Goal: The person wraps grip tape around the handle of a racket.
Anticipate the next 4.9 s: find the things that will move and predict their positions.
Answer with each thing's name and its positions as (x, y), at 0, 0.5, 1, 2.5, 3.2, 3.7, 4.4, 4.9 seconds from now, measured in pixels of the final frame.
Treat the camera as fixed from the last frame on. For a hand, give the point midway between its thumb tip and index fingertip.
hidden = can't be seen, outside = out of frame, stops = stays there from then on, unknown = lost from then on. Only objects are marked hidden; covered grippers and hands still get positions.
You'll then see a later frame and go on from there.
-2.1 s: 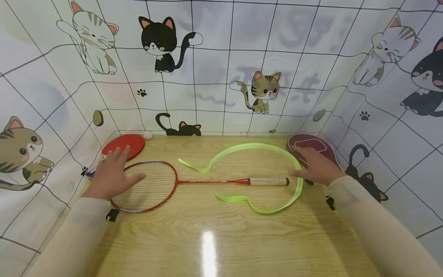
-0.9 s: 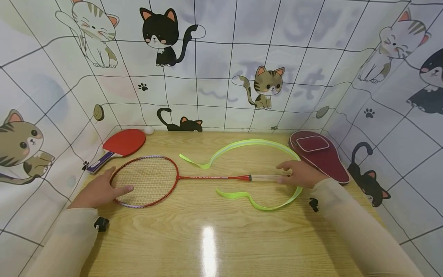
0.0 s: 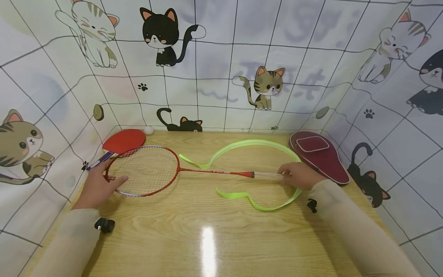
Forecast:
red badminton racket: (196, 170) (195, 164) (192, 159) (178, 148) (172, 145) (166, 144) (162, 142) (162, 141)
left hand: (124, 167) (115, 156) (105, 148) (107, 143) (150, 150) (207, 167) (210, 170) (208, 171)
right hand: (281, 179) (285, 180) (279, 177) (253, 187) (245, 188) (238, 190) (232, 191) (229, 193)

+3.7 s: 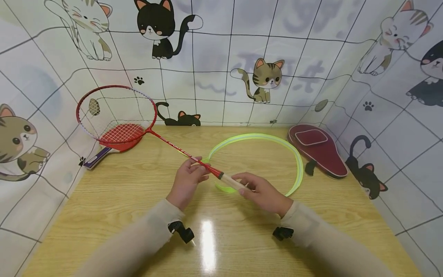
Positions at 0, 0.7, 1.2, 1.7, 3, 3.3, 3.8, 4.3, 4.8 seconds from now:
right hand: (238, 185) (231, 186) (228, 188) (231, 182) (236, 156) (230, 165) (218, 173) (217, 176) (216, 176)

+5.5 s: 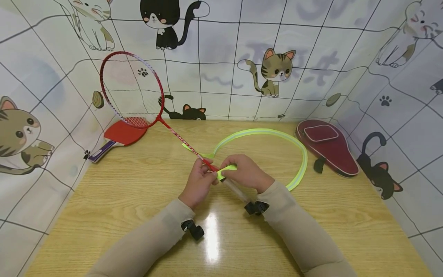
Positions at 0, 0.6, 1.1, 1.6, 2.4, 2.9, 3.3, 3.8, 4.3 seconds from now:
red badminton racket: (170, 129) (171, 131) (171, 131) (172, 130) (172, 136) (170, 136) (169, 136) (168, 137) (166, 138)

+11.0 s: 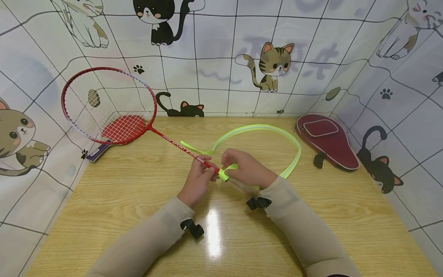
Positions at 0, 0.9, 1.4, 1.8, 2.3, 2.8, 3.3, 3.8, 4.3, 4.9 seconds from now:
red badminton racket: (163, 136) (166, 132) (169, 129) (168, 130) (165, 131) (164, 132) stops

